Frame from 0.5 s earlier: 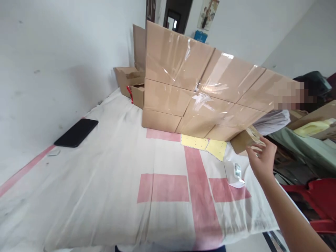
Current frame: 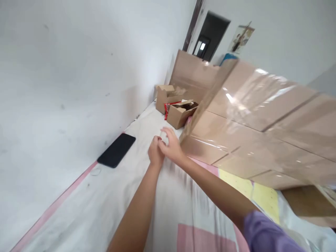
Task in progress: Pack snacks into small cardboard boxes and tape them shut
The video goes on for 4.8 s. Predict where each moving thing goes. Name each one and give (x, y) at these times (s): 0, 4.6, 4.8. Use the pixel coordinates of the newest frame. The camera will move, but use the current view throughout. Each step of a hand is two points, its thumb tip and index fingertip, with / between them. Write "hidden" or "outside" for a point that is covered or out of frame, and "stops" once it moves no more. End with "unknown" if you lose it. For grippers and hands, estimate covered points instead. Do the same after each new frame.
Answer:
small cardboard box with taped flaps: (181, 114) (287, 239) (306, 251)
red snack packet: (167, 111) (264, 227) (288, 245)
right hand: (163, 141)/(161, 131) outside/(263, 213) outside

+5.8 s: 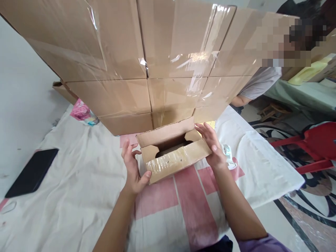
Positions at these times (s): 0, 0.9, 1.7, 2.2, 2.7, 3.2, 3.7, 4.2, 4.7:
small cardboard box with taped flaps: (173, 152) (174, 157) (172, 157) (173, 156) (166, 156) stops
left hand: (151, 170)/(132, 145) (146, 163)/(152, 157) (147, 161)/(153, 156) (149, 161)/(152, 157) (206, 186)/(214, 183) (227, 168)/(224, 161) (227, 168)/(227, 163) (228, 169)/(230, 164) (227, 168)/(229, 163)
right hand: (211, 145)/(203, 121) (202, 147)/(193, 142) (211, 148)/(194, 141) (262, 153)/(236, 142) (266, 159)/(254, 159) (250, 147)/(240, 155) (245, 143)/(245, 155) (253, 142)/(251, 153) (251, 152)/(251, 158)

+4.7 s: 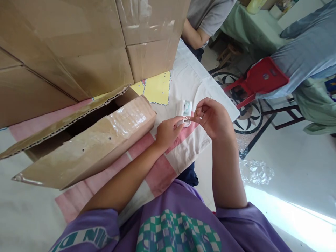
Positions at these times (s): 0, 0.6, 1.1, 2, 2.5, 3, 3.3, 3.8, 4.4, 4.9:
right hand: (201, 100)/(200, 107) (198, 120)/(193, 125) (188, 127)/(187, 131) (190, 126)/(192, 133) (186, 129)/(188, 138) (187, 130)/(187, 139) (184, 129)/(185, 138) (183, 128)/(183, 135) (185, 131)/(184, 138) (192, 125)/(192, 116)

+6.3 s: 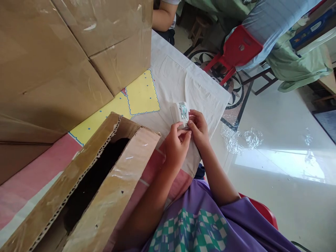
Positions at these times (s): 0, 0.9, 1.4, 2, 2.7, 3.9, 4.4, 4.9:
small cardboard box with taped flaps: (100, 185) (100, 185) (100, 185) (100, 185) (100, 185) (100, 185) (100, 185) (106, 178)
white tape dispenser: (181, 115) (186, 113) (188, 114) (188, 116) (190, 113) (174, 173) stops
strip of clear tape: hidden hidden hidden hidden hidden (209, 160) (203, 161) (110, 176)
left hand: (189, 132)/(184, 124) (189, 131)/(186, 127) (191, 130)/(185, 129) (190, 129)/(182, 130) (196, 140)/(188, 134) (212, 161)/(208, 150) (166, 178)/(170, 165) (104, 180)/(116, 178)
right hand: (189, 122)/(189, 112) (190, 124)/(191, 109) (192, 128)/(191, 111) (193, 128)/(192, 111) (194, 124)/(194, 110) (214, 164)/(202, 162) (226, 149)/(209, 163) (115, 172)/(59, 201)

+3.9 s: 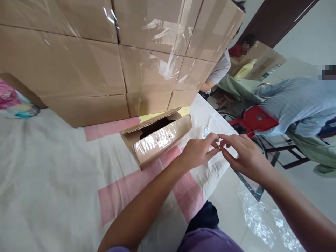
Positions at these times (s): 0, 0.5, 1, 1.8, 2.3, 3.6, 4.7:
strip of clear tape: (219, 146) (217, 122) (173, 123) (172, 124) (170, 128) (165, 128) (165, 126)
left hand: (221, 151)/(219, 143) (197, 132)/(199, 131) (166, 127)/(166, 134) (163, 128)/(164, 134) (157, 134)/(157, 140) (158, 133)/(160, 138) (159, 133)/(167, 132)
right hand: (222, 148)/(215, 137) (227, 122)/(219, 114) (180, 119)/(166, 115) (184, 120)/(172, 114) (178, 120)/(166, 115) (170, 125)/(156, 118) (168, 125)/(151, 121)

